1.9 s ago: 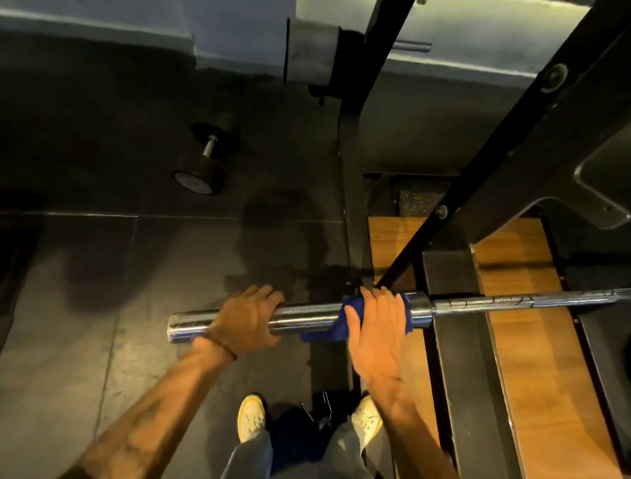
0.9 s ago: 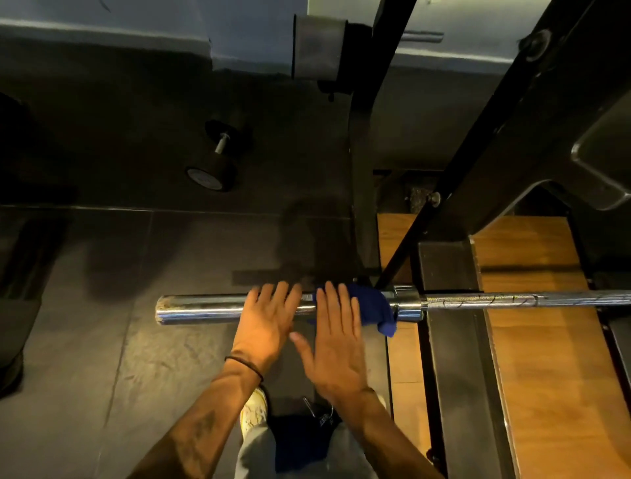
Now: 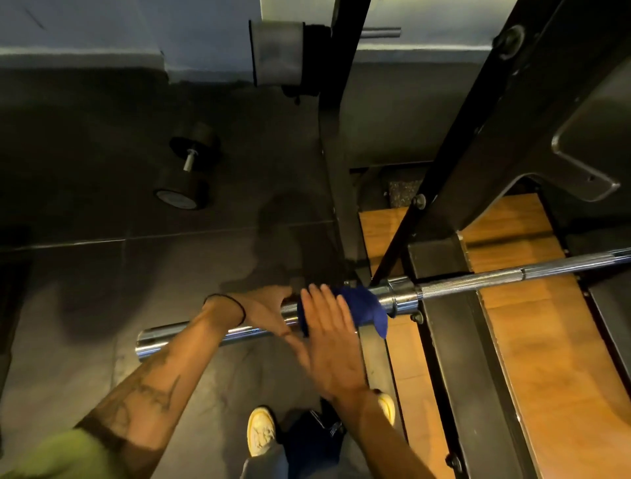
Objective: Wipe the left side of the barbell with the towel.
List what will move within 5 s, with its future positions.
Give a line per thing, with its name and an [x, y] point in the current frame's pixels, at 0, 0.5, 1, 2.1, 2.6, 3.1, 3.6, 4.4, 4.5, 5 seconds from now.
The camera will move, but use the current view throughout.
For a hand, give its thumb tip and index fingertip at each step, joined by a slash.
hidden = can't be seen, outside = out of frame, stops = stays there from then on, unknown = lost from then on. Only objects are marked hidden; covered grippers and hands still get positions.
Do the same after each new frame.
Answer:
blue towel: [353, 308] [339, 326] [354, 317] [358, 322] [347, 316] [352, 314] [347, 304] [357, 325] [358, 334] [340, 329]
chrome barbell: [400, 296] [405, 304] [405, 302] [406, 308] [403, 299] [403, 296] [399, 292] [402, 313] [402, 317] [402, 305]
left hand: [294, 344]/[292, 314] [290, 339]/[290, 322] [296, 349]/[301, 323] [300, 336]/[297, 296] [315, 339]/[299, 301] [307, 342]/[296, 323] [298, 337]/[295, 339] [281, 351]/[285, 317] [278, 353]/[283, 322] [258, 383]/[252, 320]
right hand: [289, 327]/[308, 293] [322, 334]/[331, 298] [335, 316]/[355, 290] [340, 323]/[358, 297] [331, 337]/[342, 296] [296, 346]/[316, 304] [334, 316]/[347, 280] [332, 327]/[354, 298] [287, 355]/[313, 315] [318, 326]/[333, 289]

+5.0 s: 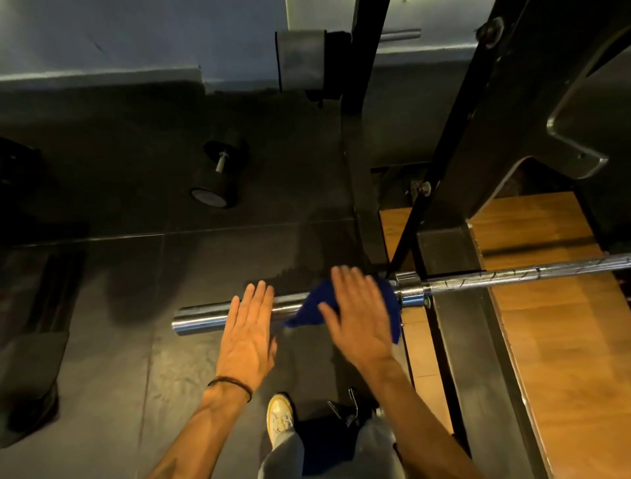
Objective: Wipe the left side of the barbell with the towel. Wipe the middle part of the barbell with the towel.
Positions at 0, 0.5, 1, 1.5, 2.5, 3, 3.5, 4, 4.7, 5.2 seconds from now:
blue towel: [345, 306] [334, 312] [310, 307] [261, 321] [408, 388] outside outside outside [462, 293] [492, 281]
left hand: [270, 352]/[266, 295] [235, 368]/[230, 305] [187, 366]/[176, 307] [144, 381]/[132, 326] [349, 370]/[335, 310] outside/[525, 417] outside outside [424, 313]/[398, 281] [428, 281]/[402, 267]
right hand: [325, 302]/[340, 270] [318, 305]/[335, 284] [245, 309]/[272, 284] [187, 320]/[210, 297] [436, 386]/[415, 366] outside unknown

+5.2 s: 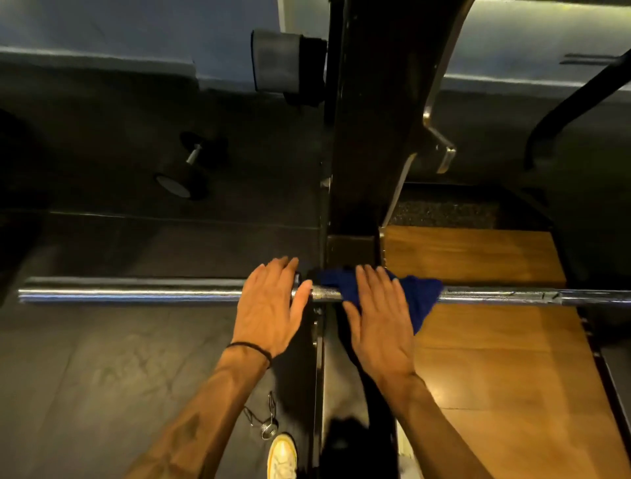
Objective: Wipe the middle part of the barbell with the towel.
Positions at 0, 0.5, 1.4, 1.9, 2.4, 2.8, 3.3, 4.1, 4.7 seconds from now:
blue towel: [386, 294] [370, 296] [384, 291] [403, 295] [415, 298] [393, 294] [391, 294] [376, 294] [369, 305]
left hand: [307, 282]/[295, 266] [303, 262]/[291, 283] [298, 269]/[294, 270] [297, 260]/[286, 274] [306, 328]/[307, 289] [313, 300]/[305, 278] [312, 295]/[306, 281] [278, 331]/[262, 278] [266, 317]/[259, 289]
right hand: [351, 301]/[366, 269] [294, 324]/[317, 276] [358, 310]/[381, 271] [368, 319]/[388, 276] [370, 330]/[406, 280] [351, 321]/[381, 272] [316, 319]/[345, 268] [351, 328]/[375, 276] [326, 342]/[335, 285]

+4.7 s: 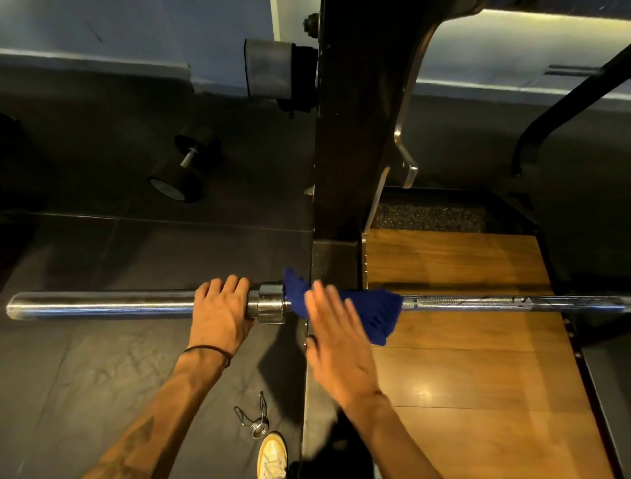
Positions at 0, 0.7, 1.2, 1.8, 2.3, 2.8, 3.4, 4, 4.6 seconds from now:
blue towel: [350, 308] [349, 302] [375, 289] [369, 291] [394, 302] [408, 311] [422, 302] [476, 302] [440, 321]
chrome barbell: [315, 304] [315, 300] [315, 293] [321, 293] [321, 301] [342, 309] [360, 300] [377, 299] [374, 326]
left hand: [253, 319]/[246, 293] [257, 306]/[252, 283] [243, 317]/[252, 293] [256, 315]/[249, 284] [250, 325]/[249, 287] [318, 356]/[324, 301] [325, 332]/[328, 283] [360, 302]/[330, 298] [365, 322]/[336, 316]
right hand: [310, 343]/[317, 289] [279, 335]/[297, 281] [313, 315]/[334, 274] [344, 311]/[362, 274] [367, 325]/[386, 289] [405, 314]/[401, 302] [406, 325]/[414, 287] [439, 303]/[455, 282] [388, 324]/[404, 323]

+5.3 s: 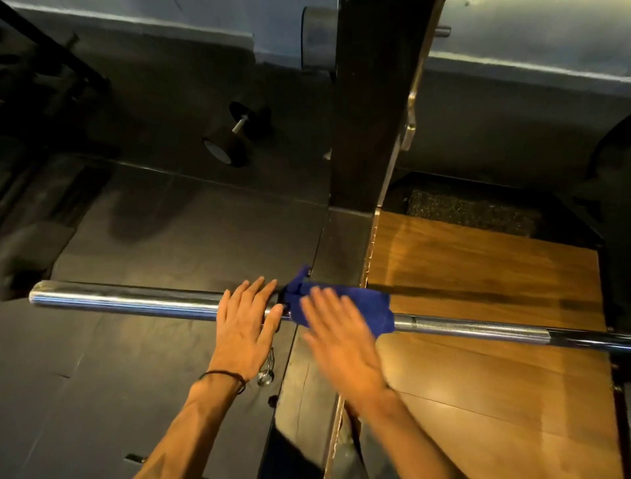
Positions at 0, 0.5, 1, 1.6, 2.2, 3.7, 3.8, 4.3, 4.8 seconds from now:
blue towel: [341, 306] [385, 315] [420, 318] [429, 313] [452, 300] [443, 288] [434, 286] [417, 262] [418, 243]
chrome barbell: [320, 316] [318, 316] [329, 312] [350, 305] [375, 294] [378, 282] [376, 280] [382, 262] [387, 244]
left hand: [276, 305]/[274, 284] [275, 305]/[274, 286] [281, 287]/[273, 290] [296, 269]/[277, 259] [355, 301]/[335, 284] [357, 264]/[334, 235] [357, 263]/[332, 236] [357, 234]/[329, 213] [363, 209]/[323, 190]
right hand: [311, 331]/[316, 299] [344, 335]/[372, 295] [347, 318]/[380, 290] [415, 324]/[430, 290] [384, 300]/[412, 277] [410, 285]/[438, 267] [376, 283]/[402, 261] [368, 282]/[387, 252] [372, 259]/[391, 229]

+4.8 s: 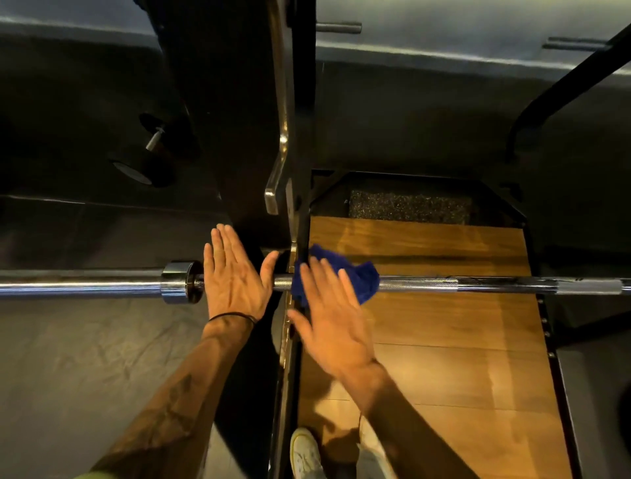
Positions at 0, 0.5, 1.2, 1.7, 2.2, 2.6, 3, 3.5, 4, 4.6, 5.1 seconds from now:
blue towel: [337, 279] [343, 275] [351, 260] [334, 282] [338, 264] [348, 268] [356, 266] [403, 284] [407, 283] [381, 276] [431, 266]
chrome barbell: [306, 283] [294, 274] [316, 266] [305, 283] [314, 266] [315, 263] [331, 266] [338, 282] [338, 278] [341, 274] [357, 266]
left hand: [272, 251]/[227, 230] [278, 240]/[219, 215] [271, 220]/[225, 223] [285, 320]/[272, 268] [291, 290]/[284, 252] [296, 288]/[280, 246] [296, 288]/[284, 256] [312, 316]/[305, 267] [308, 307]/[311, 267] [334, 282]/[330, 268] [332, 288]/[331, 276]
right hand: [288, 307]/[309, 266] [327, 292]/[346, 259] [297, 291]/[320, 249] [311, 327]/[313, 268] [344, 309]/[347, 256] [367, 300]/[368, 251] [359, 305]/[360, 251] [397, 330]/[405, 267] [372, 323]/[404, 267] [364, 307]/[371, 258] [406, 290]/[423, 254]

